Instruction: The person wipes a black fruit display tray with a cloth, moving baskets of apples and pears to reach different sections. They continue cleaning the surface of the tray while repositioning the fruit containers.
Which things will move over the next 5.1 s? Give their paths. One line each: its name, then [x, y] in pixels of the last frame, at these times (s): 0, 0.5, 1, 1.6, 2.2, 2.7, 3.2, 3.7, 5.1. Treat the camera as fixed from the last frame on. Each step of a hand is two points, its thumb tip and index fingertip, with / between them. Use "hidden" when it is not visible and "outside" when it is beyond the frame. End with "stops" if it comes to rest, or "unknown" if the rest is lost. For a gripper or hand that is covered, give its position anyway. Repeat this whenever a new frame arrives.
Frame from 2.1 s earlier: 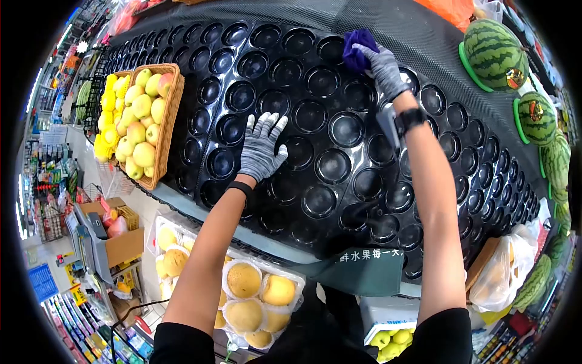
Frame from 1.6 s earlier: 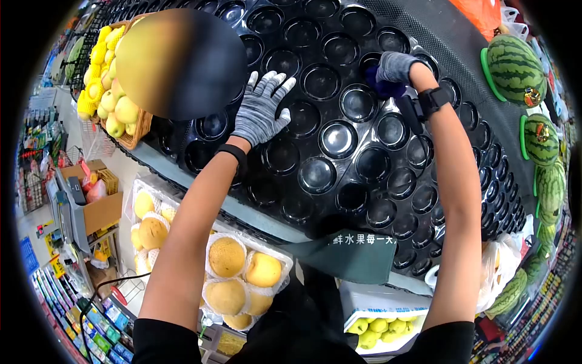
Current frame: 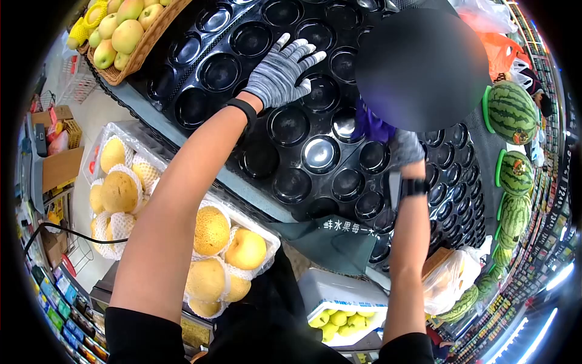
purple cleaning cloth: [373, 122] [384, 143] [329, 125] [340, 120] [343, 118] [314, 152] [271, 180] [275, 184] hidden
left hand: [306, 77]/[323, 51] [306, 77]/[323, 52] [306, 78]/[322, 52] [305, 76]/[323, 52] [307, 84]/[320, 52] [309, 85]/[320, 53] [307, 85]/[317, 53] [307, 84]/[317, 54] [295, 70]/[319, 56]
right hand: [379, 114]/[371, 105] [397, 138]/[401, 119] [349, 126]/[361, 112] [356, 115]/[351, 104] [348, 106]/[354, 99] [330, 155]/[329, 148] [289, 184]/[284, 173] [279, 188]/[283, 182] [256, 115]/[267, 109]

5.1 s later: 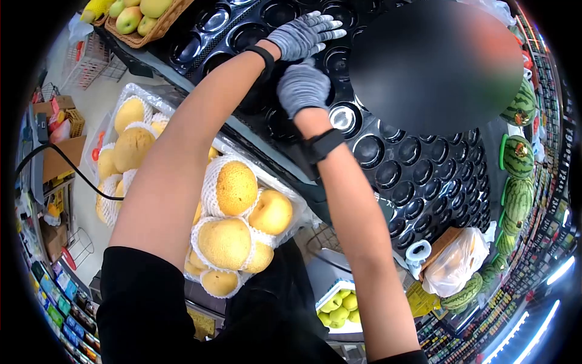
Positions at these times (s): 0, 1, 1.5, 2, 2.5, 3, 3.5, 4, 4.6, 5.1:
purple cleaning cloth: hidden [328, 63] [306, 82] [288, 136] [277, 149] [278, 136] [319, 134] [309, 161] [385, 220] [238, 102]
left hand: [321, 43]/[344, 31] [318, 29]/[325, 16] [320, 29]/[325, 15] [315, 28]/[322, 16] [315, 29]/[322, 17] [317, 29]/[324, 17] [316, 30]/[323, 16] [318, 30]/[327, 18] [315, 35]/[333, 20] [240, 58]/[247, 46]
right hand: [286, 78]/[295, 75] [333, 55]/[333, 47] [310, 94]/[311, 85] [292, 122]/[293, 115] [285, 135]/[289, 131] [270, 121]/[266, 118] [316, 146]/[318, 140] [303, 162]/[306, 158] [394, 215]/[398, 206] [250, 102]/[250, 92]

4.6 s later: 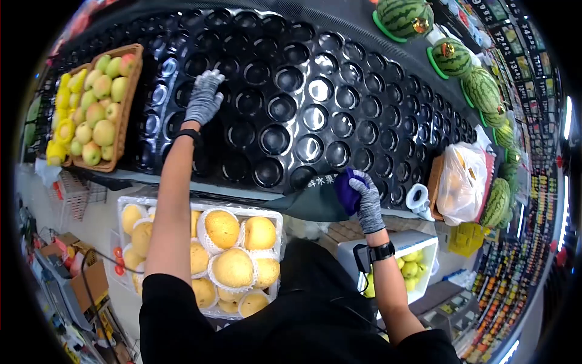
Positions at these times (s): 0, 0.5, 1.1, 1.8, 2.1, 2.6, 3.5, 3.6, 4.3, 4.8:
purple cleaning cloth: [347, 190] [195, 172] [304, 226] [417, 272] [413, 269] [418, 274] [380, 238] [378, 228] [300, 176] [305, 168]
dark green printed banner: [318, 199] [318, 199] [318, 199] [327, 198] [304, 239] stops
left hand: [218, 94]/[222, 75] [175, 148]/[175, 137] [204, 228]/[211, 211] [341, 236]/[344, 226] [313, 289]/[312, 276] [417, 282]/[414, 264] [327, 206]/[321, 198] [302, 195]/[288, 185] [297, 187]/[285, 179] [297, 186]/[285, 173]
right hand: [350, 182]/[352, 173] [202, 168]/[199, 161] [322, 214]/[293, 206] [425, 278]/[421, 260] [422, 271]/[414, 259] [427, 276]/[422, 266] [376, 243]/[387, 226] [376, 236]/[385, 216] [308, 175]/[305, 171] [306, 159]/[307, 153]

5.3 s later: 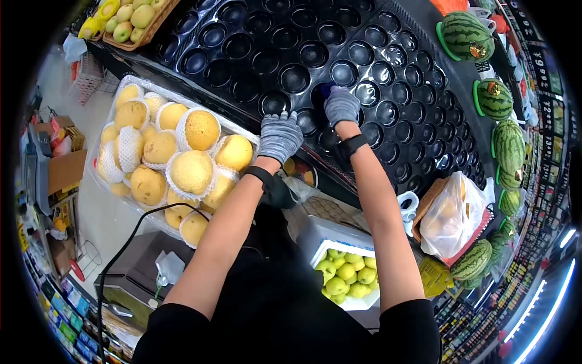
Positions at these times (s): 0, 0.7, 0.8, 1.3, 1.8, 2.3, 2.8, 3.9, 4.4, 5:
purple cleaning cloth: [325, 96] [341, 67] [342, 68] [339, 50] [372, 7] [306, 60] [272, 119] [354, 48] [352, 53] [376, 24]
left hand: [295, 126]/[292, 113] [297, 116]/[292, 106] [297, 110]/[295, 102] [297, 121]/[293, 101] [297, 120]/[293, 102] [297, 107]/[295, 100] [303, 152]/[288, 140] [309, 131]/[300, 129] stops
right hand: [330, 96]/[334, 95] [344, 73]/[350, 65] [346, 73]/[351, 69] [336, 51]/[346, 43] [376, 5]/[380, 2] [306, 70]/[311, 60] [279, 131]/[273, 115] [355, 50]/[357, 45] [355, 41]/[354, 45] [382, 29]/[379, 22]

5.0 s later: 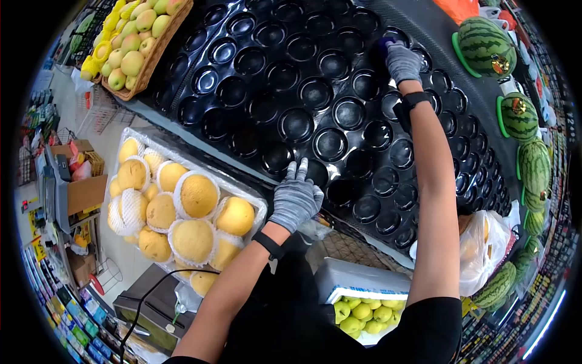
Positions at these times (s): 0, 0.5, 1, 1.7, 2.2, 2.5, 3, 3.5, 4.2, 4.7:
purple cleaning cloth: [385, 47] [380, 71] [391, 30] [386, 36] [354, 98] [342, 112] [318, 155] [313, 181] [316, 180] [350, 208]
left hand: [314, 190]/[305, 185] [314, 189]/[304, 185] [316, 190]/[306, 186] [316, 190]/[307, 187] [317, 190]/[307, 185] [315, 190]/[306, 186] [314, 197]/[305, 184] [311, 202]/[301, 185] [305, 194]/[297, 173] [313, 202]/[306, 169]
right hand: [392, 53]/[388, 44] [380, 55]/[383, 53] [390, 34]/[397, 29] [390, 28]/[392, 37] [356, 106]/[359, 93] [348, 118]/[346, 106] [322, 151]/[325, 141] [312, 185]/[315, 171] [315, 185]/[323, 174] [352, 214]/[363, 198]

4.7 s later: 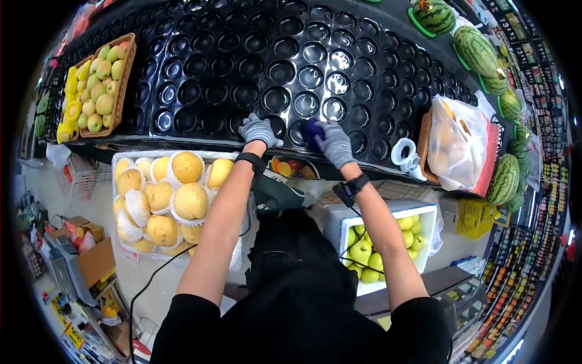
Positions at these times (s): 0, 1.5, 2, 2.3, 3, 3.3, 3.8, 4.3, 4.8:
purple cleaning cloth: [312, 134] [304, 135] [297, 132] [299, 105] [302, 103] [304, 78] [304, 83] [310, 63] [312, 54]
right hand: [316, 137]/[318, 122] [305, 132]/[309, 124] [306, 142]/[299, 140] [312, 113]/[301, 105] [304, 98]/[304, 91] [310, 77]/[303, 70] [305, 76]/[302, 72] [315, 51]/[309, 43] [320, 41]/[321, 38]

